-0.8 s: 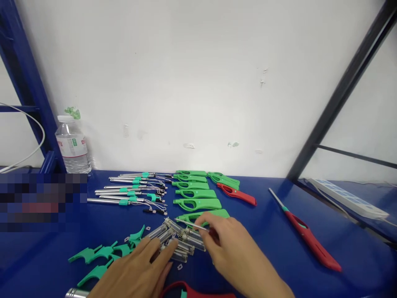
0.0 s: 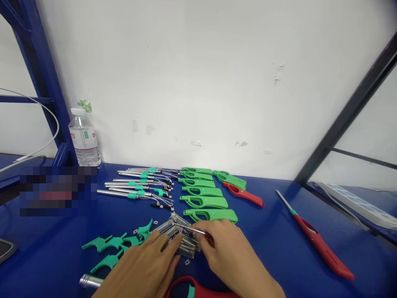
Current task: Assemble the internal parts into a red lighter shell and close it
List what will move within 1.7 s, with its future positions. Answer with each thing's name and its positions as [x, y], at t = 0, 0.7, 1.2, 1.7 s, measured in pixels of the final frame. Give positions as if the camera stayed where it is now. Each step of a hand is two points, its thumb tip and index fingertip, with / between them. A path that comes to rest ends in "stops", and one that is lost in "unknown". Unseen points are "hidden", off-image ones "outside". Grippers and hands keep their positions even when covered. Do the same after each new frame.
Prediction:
small screwdriver with red and blue handle: [207, 235] [199, 230] [186, 225] [201, 222]
left hand: [166, 255]/[184, 236] [165, 255]/[183, 239] [164, 255]/[183, 241] [163, 261]/[180, 255]
right hand: [201, 233]/[189, 243] [197, 232]/[192, 236] [192, 233]/[190, 233] [197, 226]/[194, 233]

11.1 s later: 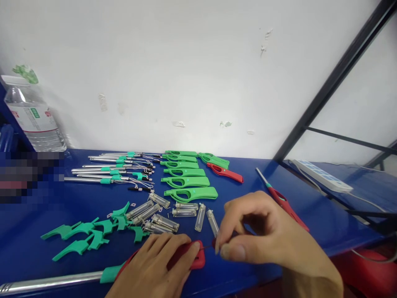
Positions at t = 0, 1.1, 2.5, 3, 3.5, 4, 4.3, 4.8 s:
small screwdriver with red and blue handle: [216, 243] [213, 242] [214, 241] [212, 245] [215, 246] [212, 236] [214, 245] [217, 246]
right hand: [213, 262]/[213, 250] [199, 259]/[197, 242] [205, 253]/[202, 235] [202, 264]/[211, 237] [201, 294]/[222, 248] [211, 211]/[203, 243] [205, 282]/[220, 247] [202, 294]/[234, 254]

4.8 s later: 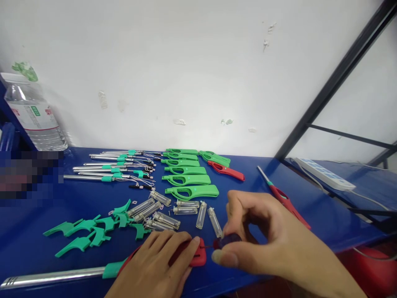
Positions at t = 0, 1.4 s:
small screwdriver with red and blue handle: [219, 243] [217, 234]
right hand: [204, 292]/[236, 251] [206, 223]/[221, 233]

